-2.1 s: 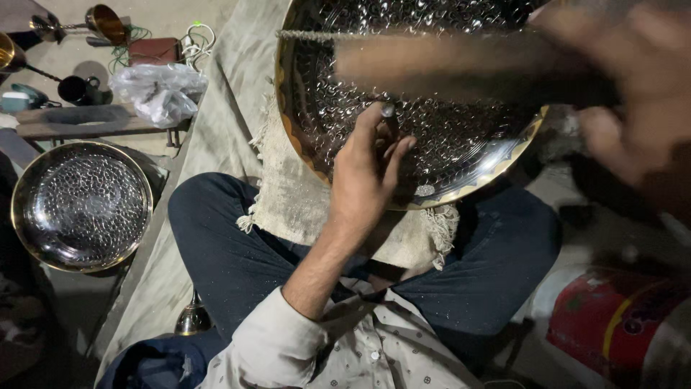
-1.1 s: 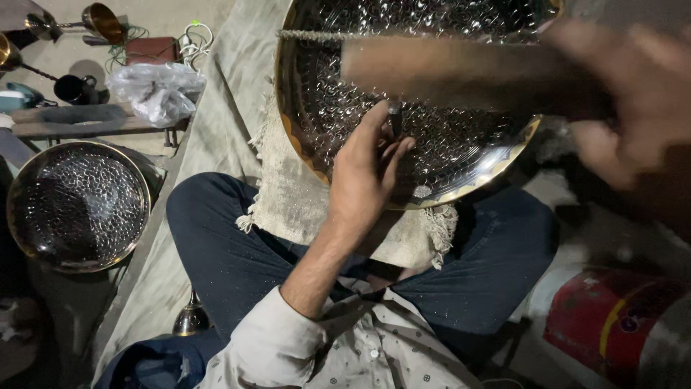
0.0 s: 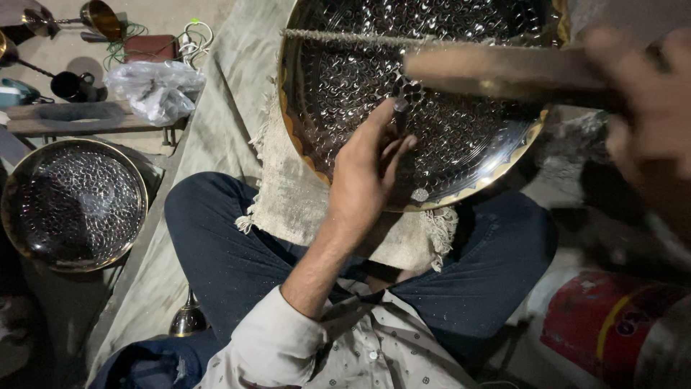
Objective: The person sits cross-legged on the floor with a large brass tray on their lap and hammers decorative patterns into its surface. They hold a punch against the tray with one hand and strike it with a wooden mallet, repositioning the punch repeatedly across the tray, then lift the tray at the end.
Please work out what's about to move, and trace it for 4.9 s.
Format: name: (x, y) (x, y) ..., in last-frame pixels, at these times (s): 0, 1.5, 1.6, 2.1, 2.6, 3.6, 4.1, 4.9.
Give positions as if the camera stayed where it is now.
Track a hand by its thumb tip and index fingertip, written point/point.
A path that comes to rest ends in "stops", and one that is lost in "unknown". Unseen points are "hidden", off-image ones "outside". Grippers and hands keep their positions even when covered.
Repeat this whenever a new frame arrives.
wooden mallet stick: (529, 76) (573, 240) (590, 278) (521, 212) (519, 216) (514, 226) (534, 243) (595, 154)
metal punch: (398, 117) (468, 153) (465, 154) (467, 152) (468, 153) (463, 156) (477, 139) (460, 130)
left hand: (406, 144)/(393, 97) (441, 170)/(481, 145) (436, 171)/(472, 147) (441, 166)/(476, 146) (442, 166)/(476, 149) (434, 167)/(470, 152) (465, 157)/(496, 129) (449, 154)/(462, 121)
right hand: (604, 103)/(602, 41) (494, 259)/(549, 251) (517, 253)/(585, 250) (489, 246)/(532, 226) (489, 249)/(530, 233) (486, 262)/(524, 237) (482, 267)/(521, 248) (550, 202)/(597, 169)

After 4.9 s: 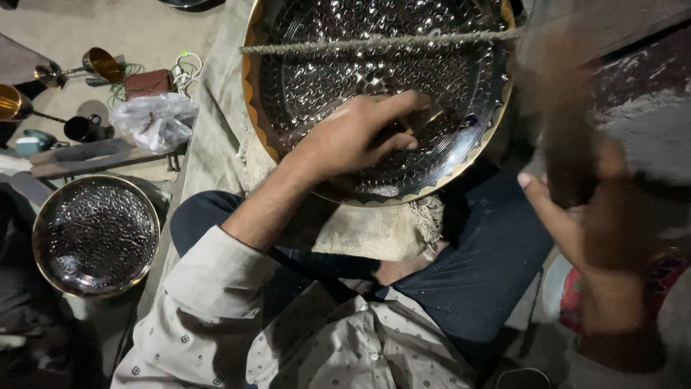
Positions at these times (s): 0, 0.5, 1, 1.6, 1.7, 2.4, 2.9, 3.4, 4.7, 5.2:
wooden mallet stick: (564, 124) (493, 122) (566, 100) (578, 129) (517, 131) (571, 182) (511, 229) (479, 206) (473, 200) (511, 208)
metal punch: (423, 119) (418, 118) (420, 120) (421, 122) (421, 124) (425, 134) (428, 125) (421, 147) stops
left hand: (415, 144)/(424, 110) (415, 142)/(429, 100) (416, 141)/(432, 96) (414, 140)/(433, 99) (412, 142)/(431, 100) (414, 149)/(436, 118) (409, 149)/(434, 120) (394, 156)/(433, 138) (398, 157)/(437, 141) (399, 157)/(437, 145)
right hand: (526, 179)/(568, 139) (521, 172)/(539, 127) (516, 160)/(559, 120) (520, 180)/(539, 169) (518, 180)/(549, 150) (520, 208)/(542, 200) (466, 273)/(506, 245) (452, 257)/(496, 223) (454, 242)/(492, 213) (460, 237)/(504, 218)

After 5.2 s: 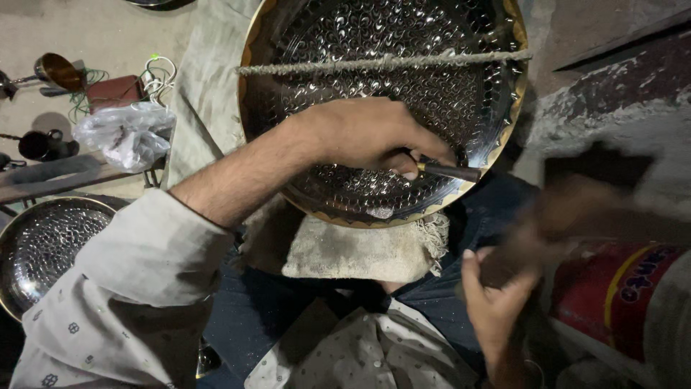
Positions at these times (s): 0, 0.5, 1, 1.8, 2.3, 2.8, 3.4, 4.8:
wooden mallet stick: (540, 236) (539, 243) (502, 234) (479, 278) (423, 319) (440, 328) (440, 328) (612, 188)
metal punch: (443, 171) (441, 173) (439, 178) (202, 148) (242, 165) (231, 117) (235, 198) (411, 59)
thin beige rope: (384, 63) (384, 63) (384, 63) (384, 63) (384, 63) (389, 62) (386, 158) (386, 157)
left hand: (417, 182)/(456, 168) (414, 183)/(454, 170) (417, 186)/(462, 176) (250, 165)/(230, 137) (275, 167)/(246, 130) (244, 83)/(240, 54) (233, 163)/(227, 144) (409, 91)/(427, 43)
right hand: (474, 254)/(518, 235) (473, 255)/(517, 236) (471, 264)/(505, 243) (455, 321)/(476, 280) (450, 352)/(434, 303) (517, 109)/(568, 46) (494, 181)/(527, 153) (541, 229)/(546, 213)

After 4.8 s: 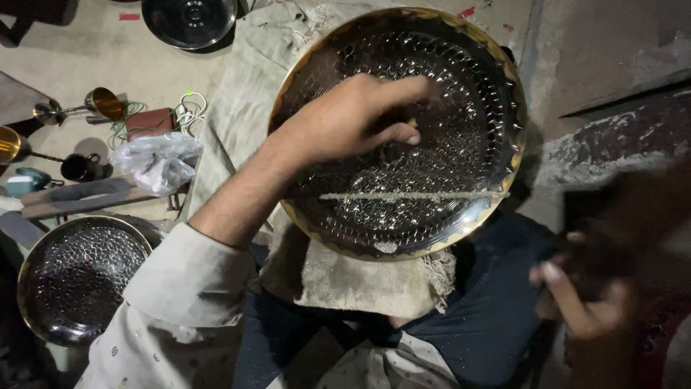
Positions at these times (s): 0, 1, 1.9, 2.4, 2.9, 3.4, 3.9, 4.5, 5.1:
wooden mallet stick: (615, 238) (521, 117) (531, 134) (534, 142) (597, 177) (540, 152) (587, 226) (576, 185) (576, 201)
metal punch: (423, 112) (427, 109) (437, 114) (441, 113) (445, 111) (451, 106) (454, 123) stops
left hand: (421, 140)/(437, 100) (419, 137)/(442, 93) (419, 137)/(444, 98) (421, 137)/(447, 97) (424, 133)/(450, 94) (430, 130)/(453, 97) (433, 146)/(463, 112) (433, 144)/(465, 111) (432, 147)/(469, 119)
right hand: (550, 273)/(555, 257) (533, 169)/(579, 126) (536, 183)/(569, 163) (545, 198)/(573, 177) (542, 196)/(580, 184) (548, 217)/(573, 178) (543, 235)/(580, 219) (519, 212)/(547, 200) (519, 229)/(544, 218)

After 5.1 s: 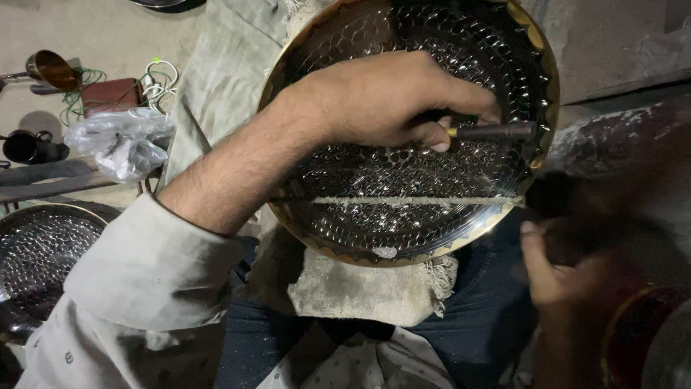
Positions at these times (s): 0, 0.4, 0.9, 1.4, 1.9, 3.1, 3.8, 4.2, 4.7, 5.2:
wooden mallet stick: (605, 216) (558, 194) (578, 201) (572, 217) (581, 180) (547, 121) (632, 65) (562, 60) (584, 68) (546, 52)
metal punch: (486, 132) (486, 134) (496, 130) (493, 139) (262, 158) (398, 104) (400, 101) stops
left hand: (455, 152)/(502, 122) (454, 152)/(499, 124) (465, 151)/(513, 116) (455, 155)/(499, 121) (285, 160)/(265, 107) (408, 141)/(395, 81) (410, 140)/(394, 80) (410, 139)/(399, 75) (410, 139)/(401, 78) (410, 135)/(397, 74)
right hand: (527, 233)/(553, 222) (531, 236)/(559, 223) (535, 236)/(570, 221) (532, 233)/(568, 217) (516, 238)/(540, 202) (595, 194)/(626, 135) (627, 132)/(632, 47) (617, 142)/(638, 66) (613, 138)/(610, 95) (633, 131)/(647, 55)

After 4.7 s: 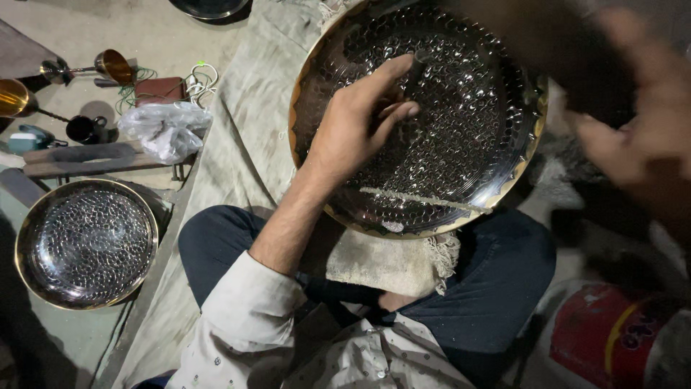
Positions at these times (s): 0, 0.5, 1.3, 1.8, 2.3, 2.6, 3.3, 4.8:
wooden mallet stick: (561, 54) (531, 43) (509, 30) (548, 40) (521, 42) (494, 57) (607, 52) (437, 61)
metal punch: (412, 76) (411, 70) (388, 90) (390, 90) (393, 88) (394, 91) (394, 81) (372, 116)
left hand: (417, 109)/(411, 56) (417, 104)/(407, 50) (403, 112)/(381, 69) (404, 115)/(383, 72) (405, 118)/(387, 73) (405, 116)/(389, 70) (404, 110)/(385, 63) (381, 137)/(365, 109)
right hand: (589, 115)/(581, 74) (605, 109)/(609, 42) (594, 90)/(581, 23) (588, 101)/(574, 30) (590, 104)/(580, 43) (588, 103)/(578, 46) (598, 98)/(579, 36) (546, 114)/(500, 14)

